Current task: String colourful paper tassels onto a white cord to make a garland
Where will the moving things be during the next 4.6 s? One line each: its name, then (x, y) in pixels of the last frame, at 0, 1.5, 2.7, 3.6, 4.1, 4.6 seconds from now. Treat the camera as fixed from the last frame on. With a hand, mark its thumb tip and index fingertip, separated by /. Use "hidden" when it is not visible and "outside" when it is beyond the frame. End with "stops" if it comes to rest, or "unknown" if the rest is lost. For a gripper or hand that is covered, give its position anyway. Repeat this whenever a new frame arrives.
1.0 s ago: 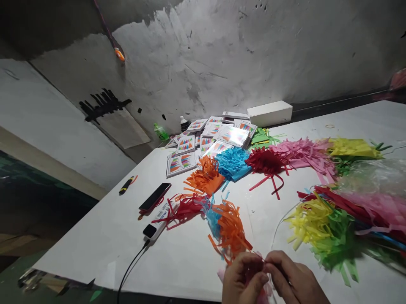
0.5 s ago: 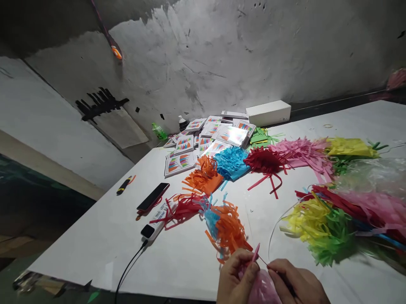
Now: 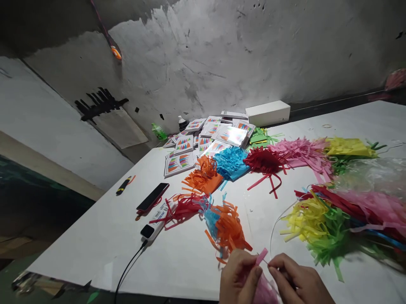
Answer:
pink paper tassel: (263, 289) (259, 297) stops
blue paper tassel: (211, 220) (212, 220) (253, 279) (189, 248) hidden hidden
red paper tassel: (184, 209) (184, 209) (184, 209) (187, 209) (204, 220) (247, 247)
white cord: (273, 232) (286, 214) (280, 225) (282, 225) (284, 224) (285, 227)
left hand: (260, 269)/(261, 265) (217, 234)/(223, 220) (249, 266)/(255, 257) (189, 206)/(188, 208) unknown
right hand: (269, 268)/(268, 279) (257, 216)/(253, 220) (257, 256)/(250, 256) unknown

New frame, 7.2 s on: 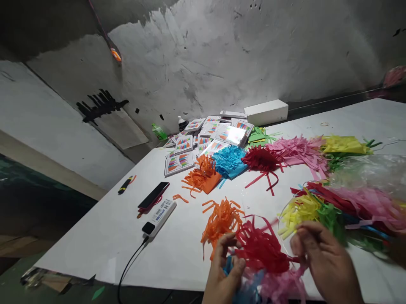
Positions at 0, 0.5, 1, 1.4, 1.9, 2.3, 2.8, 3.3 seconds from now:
blue paper tassel: (244, 287) (256, 288) (254, 286) (256, 288) (260, 295) (258, 291) (258, 275) (266, 280)
white cord: (281, 215) (279, 216) (286, 248) (286, 248) hidden hidden hidden (282, 211)
left hand: (244, 255)/(235, 236) (252, 261)/(253, 259) (250, 259)/(245, 259) (253, 261)/(247, 266) (259, 276)/(265, 284) (261, 281)/(265, 284) (254, 249)/(260, 247) (221, 219)/(226, 218)
right hand: (297, 229)/(297, 229) (265, 255)/(258, 261) (262, 269)/(259, 277) (265, 270)/(264, 282) (258, 262)/(258, 270) (261, 264)/(260, 276) (308, 208)/(313, 213) (303, 222)/(298, 219)

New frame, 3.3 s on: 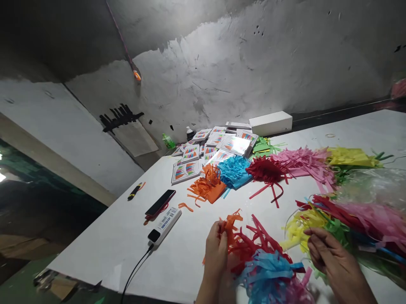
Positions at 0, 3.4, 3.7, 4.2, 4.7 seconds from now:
blue paper tassel: (268, 275) (268, 275) (268, 275) (274, 285) (279, 293)
orange paper tassel: (230, 232) (255, 280) (251, 286) (251, 286) (251, 272)
white cord: (287, 224) hidden hidden hidden (240, 246)
left hand: (226, 229)/(231, 228) (259, 291)/(265, 287) (252, 281)/(260, 276) (261, 288)/(265, 274) unknown

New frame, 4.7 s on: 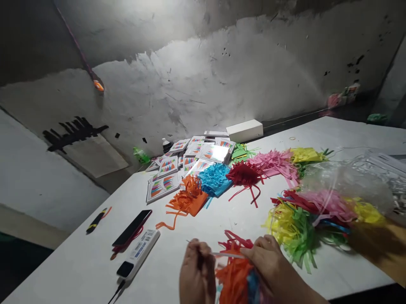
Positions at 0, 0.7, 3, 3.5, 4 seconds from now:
blue paper tassel: (253, 285) (306, 187) hidden hidden hidden
orange paper tassel: (233, 277) (296, 178) hidden hidden (242, 213)
multicoloured tassel garland: (311, 221) (311, 221) (320, 210) (340, 237) (322, 245)
white cord: (223, 254) (200, 221) (245, 222) (284, 243) hidden
right hand: (255, 262)/(240, 250) (304, 171)/(292, 170) unknown

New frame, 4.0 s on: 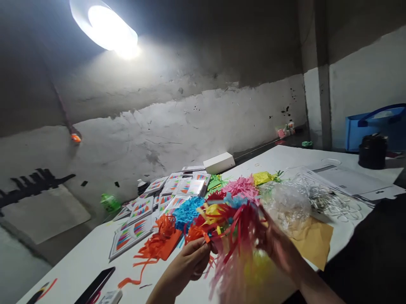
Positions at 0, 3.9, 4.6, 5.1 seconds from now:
pink paper tassel: hidden outside outside (188, 289)
blue paper tassel: hidden outside outside (173, 293)
orange paper tassel: (195, 235) (151, 301) outside (162, 295)
multicoloured tassel garland: (233, 241) (188, 285) (193, 289) (188, 274)
left hand: (210, 243)/(210, 256) (150, 280)/(157, 277) (161, 274)/(166, 275) (158, 268)/(161, 272)
right hand: (265, 212)/(259, 206) (269, 216)/(272, 218) (279, 208)/(280, 212) unknown

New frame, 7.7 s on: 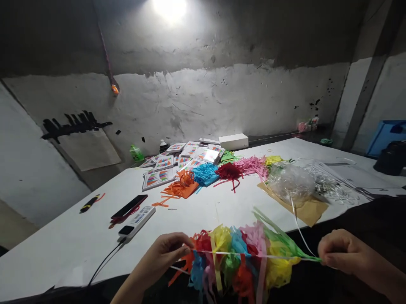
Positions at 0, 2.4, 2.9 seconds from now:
multicoloured tassel garland: (238, 260) (273, 237) (243, 225)
white cord: (254, 255) (317, 264) (325, 272)
left hand: (194, 248)/(193, 252) (290, 247)/(293, 254) (228, 209)/(229, 210)

